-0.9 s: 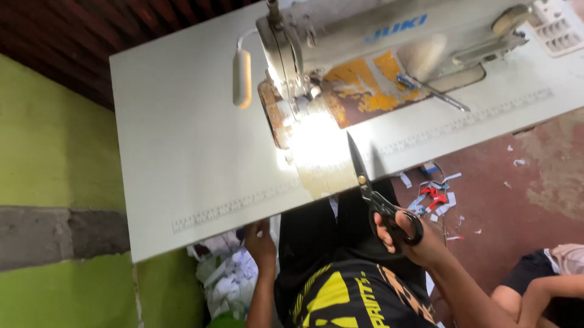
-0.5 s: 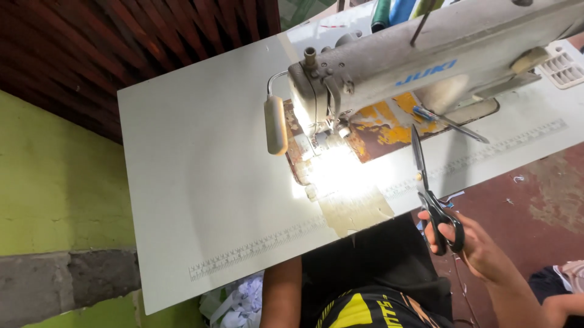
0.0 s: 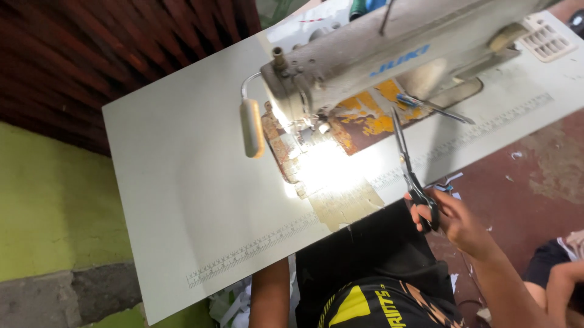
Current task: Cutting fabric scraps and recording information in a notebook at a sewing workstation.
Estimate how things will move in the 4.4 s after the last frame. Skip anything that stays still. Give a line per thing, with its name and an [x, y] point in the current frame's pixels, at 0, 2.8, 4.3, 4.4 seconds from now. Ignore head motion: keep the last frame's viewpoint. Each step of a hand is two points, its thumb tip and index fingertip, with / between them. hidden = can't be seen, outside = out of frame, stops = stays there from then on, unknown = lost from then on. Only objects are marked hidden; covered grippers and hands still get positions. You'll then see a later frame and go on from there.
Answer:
black-handled scissors: [412, 179] [417, 130] stops
left hand: [252, 231]/[247, 229] [279, 137]/[254, 128] [289, 313]/[285, 299] [301, 311]/[285, 295]
right hand: [423, 207]/[408, 200] outside/[574, 34] unknown

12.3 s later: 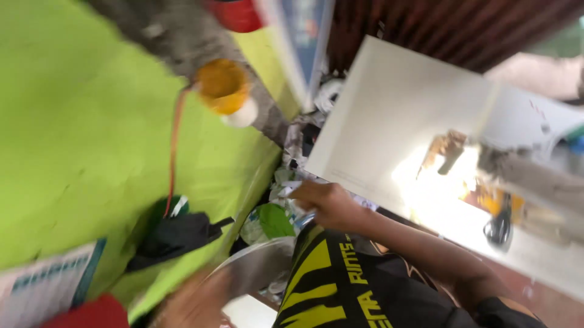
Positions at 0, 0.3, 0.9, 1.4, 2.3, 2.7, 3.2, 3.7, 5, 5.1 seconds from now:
blue and clear pen: [306, 219] [403, 177] [433, 212] [419, 214] [459, 251] [432, 244] [428, 215] [433, 221] [402, 223] [402, 222]
folded paper notebook: hidden [361, 184] [401, 184] [401, 187] [417, 205] [411, 196] [406, 183] stops
right hand: [303, 206]/[292, 204] [378, 174]/[372, 178] [421, 200]/[422, 191] [412, 205]/[416, 206] [450, 240]/[436, 236] [431, 232]/[435, 220] [421, 204]/[426, 196] [423, 204]/[431, 199] [385, 208]/[388, 205] [385, 208]/[388, 205]

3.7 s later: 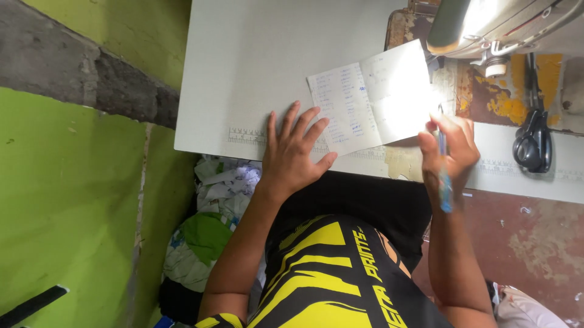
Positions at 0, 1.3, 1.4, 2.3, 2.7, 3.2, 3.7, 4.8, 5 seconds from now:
blue and clear pen: [443, 159] [387, 181] [388, 181] [389, 180] [384, 170] [376, 166] [377, 166] stops
right hand: [416, 133]/[427, 117] [347, 163]/[351, 157] [347, 163]/[351, 157] [350, 163]/[351, 156] [342, 154]/[344, 151] [337, 151]/[339, 151] [338, 151]/[340, 151] [343, 151]/[343, 149] [343, 150]/[343, 148]

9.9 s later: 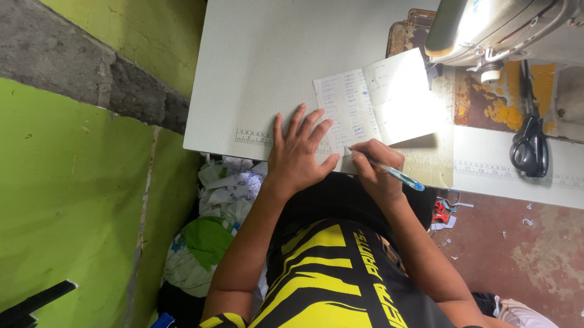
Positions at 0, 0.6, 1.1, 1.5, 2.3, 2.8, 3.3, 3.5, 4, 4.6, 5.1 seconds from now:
blue and clear pen: [387, 169] [389, 169] [390, 170] [391, 169] [425, 174] [405, 165] stops
left hand: [337, 158]/[329, 124] [337, 158]/[329, 124] [337, 158]/[329, 123] [337, 158]/[330, 124] [353, 153]/[352, 119] [358, 153]/[352, 119] stops
right hand: [355, 149]/[353, 150] [357, 148]/[355, 149] [359, 147]/[357, 147] [361, 148]/[358, 148] [390, 149]/[396, 144] [366, 147]/[367, 145] [364, 148]/[365, 146] [362, 149]/[364, 147] [364, 148]/[364, 148] [367, 147]/[366, 148] [370, 147]/[368, 147]

